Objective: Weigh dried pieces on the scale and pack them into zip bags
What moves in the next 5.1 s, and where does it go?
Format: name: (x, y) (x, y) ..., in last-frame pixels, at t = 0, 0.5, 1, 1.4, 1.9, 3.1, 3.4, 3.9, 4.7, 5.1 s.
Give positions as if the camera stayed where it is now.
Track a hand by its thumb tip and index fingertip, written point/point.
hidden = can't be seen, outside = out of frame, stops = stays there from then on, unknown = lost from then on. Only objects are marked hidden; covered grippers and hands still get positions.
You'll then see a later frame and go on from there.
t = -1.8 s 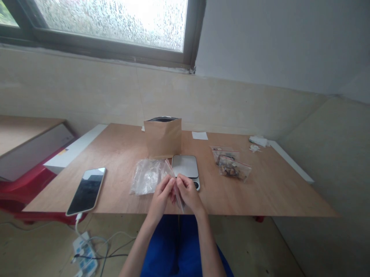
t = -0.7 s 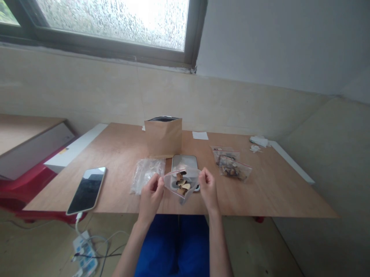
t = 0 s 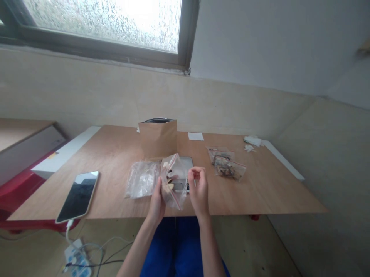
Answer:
clear zip bag with red seal: (174, 181) (170, 177) (170, 175) (164, 172) (156, 167) stops
handful of dried slices: hidden hidden hidden (169, 171) (172, 159) (162, 119) (163, 119) hidden hidden hidden
left hand: (162, 176)/(171, 172) (161, 176)/(161, 171) (163, 175)/(165, 171) (156, 170)/(159, 166) (148, 170)/(153, 167) (150, 171)/(154, 167) (150, 171)/(154, 167) (150, 169)/(154, 166) (156, 174)/(155, 169) (155, 173)/(152, 167)
right hand: (191, 172)/(190, 173) (163, 177)/(164, 163) (162, 172)/(165, 162) (160, 170)/(160, 163) (169, 158)/(169, 158) (158, 120)/(161, 117) (159, 120)/(161, 117) (159, 157)/(158, 164) (152, 175)/(155, 171) (153, 177)/(153, 174)

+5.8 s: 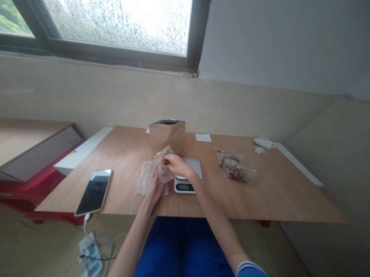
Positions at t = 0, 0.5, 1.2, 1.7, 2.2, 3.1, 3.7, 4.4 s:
handful of brown dried slices: (166, 162) (167, 160) (171, 151) (171, 117) (170, 117) hidden hidden hidden
right hand: (167, 165)/(160, 165) (168, 164)/(159, 162) (169, 152)/(166, 147) (175, 114)/(168, 111) (171, 119)/(166, 116) (175, 121)/(170, 116) (167, 167)/(164, 171) (165, 173)/(165, 176)

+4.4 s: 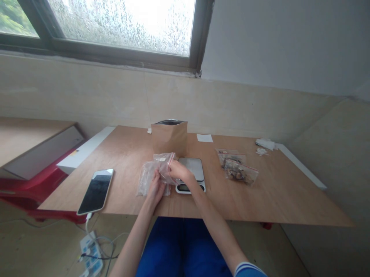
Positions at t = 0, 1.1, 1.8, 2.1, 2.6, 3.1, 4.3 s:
clear zip bag with red seal: (165, 168) (166, 165) (187, 174) (183, 173) (159, 177) (157, 177) (152, 175)
clear zip bag with red seal: (242, 173) (242, 173) (242, 173) (242, 173) (242, 172) (237, 180) (185, 178)
left hand: (158, 170)/(161, 165) (160, 170)/(166, 167) (174, 173)/(178, 173) (170, 171)/(173, 170) (149, 175)/(146, 168) (169, 180)/(169, 171) (186, 178)/(184, 189)
right hand: (167, 173)/(166, 176) (167, 123)/(164, 126) (200, 157)/(198, 160) (188, 175)/(187, 172) (236, 164)/(233, 160) (240, 174)/(238, 176) (184, 180)/(182, 186)

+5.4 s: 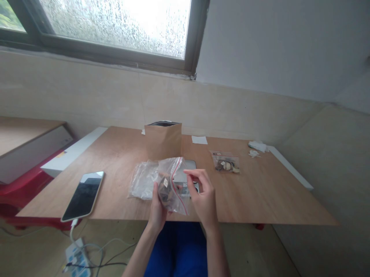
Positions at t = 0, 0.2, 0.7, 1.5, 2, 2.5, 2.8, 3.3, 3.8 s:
clear zip bag with red seal: (172, 185) (173, 185) (170, 183) (160, 173) (156, 171) stops
handful of dark dried slices: hidden hidden (172, 186) (170, 164) (169, 119) (168, 117) (159, 122) hidden hidden
left hand: (158, 181)/(174, 178) (156, 182)/(172, 184) (159, 179)/(166, 188) (152, 172)/(160, 168) (152, 175)/(156, 170) stops
right hand: (190, 177)/(184, 172) (172, 187)/(167, 173) (160, 191)/(161, 173) (174, 159)/(173, 158) (166, 116)/(165, 115) (167, 114)/(166, 114) (156, 121)/(155, 121) (159, 123)/(154, 118) (160, 140)/(153, 143)

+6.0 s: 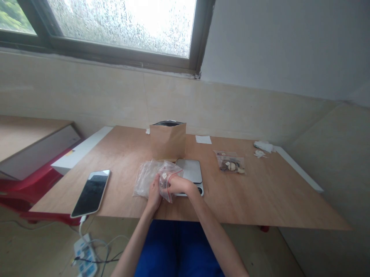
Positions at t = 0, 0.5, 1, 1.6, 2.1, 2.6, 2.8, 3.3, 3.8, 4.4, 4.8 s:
clear zip bag with red seal: (169, 182) (165, 183) (163, 181) (161, 179) (162, 180) (163, 182) (163, 186) (178, 185) (172, 181) (162, 174) (154, 178)
handful of tan dried slices: (166, 184) (168, 180) (175, 132) (170, 124) hidden hidden hidden hidden hidden hidden hidden
right hand: (163, 192)/(167, 190) (164, 188)/(163, 185) (169, 133)/(168, 126) (165, 122)/(163, 120) (168, 115)/(175, 116) (171, 143)/(171, 147) (171, 166)/(173, 169) (191, 166)/(195, 165) (202, 168)/(199, 170) (186, 183)/(186, 185) (220, 168)/(226, 162)

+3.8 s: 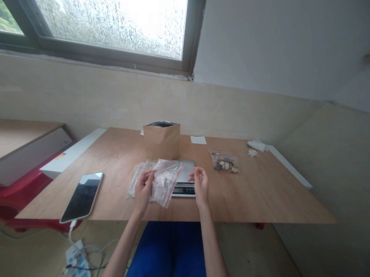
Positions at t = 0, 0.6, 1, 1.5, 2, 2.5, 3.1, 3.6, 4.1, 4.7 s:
clear zip bag with red seal: (165, 182) (156, 175) (148, 179) stops
clear zip bag of dried slices: (224, 163) (224, 163) (224, 163) (224, 163) (190, 185) (173, 181) (172, 181) (171, 179) (180, 183) (169, 184)
left hand: (155, 174)/(156, 172) (143, 173)/(143, 171) (136, 174)/(130, 167) (159, 181)/(159, 171) (184, 185)/(181, 190) (184, 194)/(181, 187) (172, 182)/(175, 189) (172, 184)/(170, 194) (163, 182)/(171, 184) (157, 180)/(164, 178)
right hand: (196, 168)/(194, 170) (181, 184)/(181, 185) (215, 167)/(221, 161) (223, 166)/(223, 166) (206, 173)/(200, 174) (175, 182)/(176, 183) (175, 184)/(172, 191) (184, 180)/(186, 187) (197, 175)/(198, 181) (172, 187)/(170, 177)

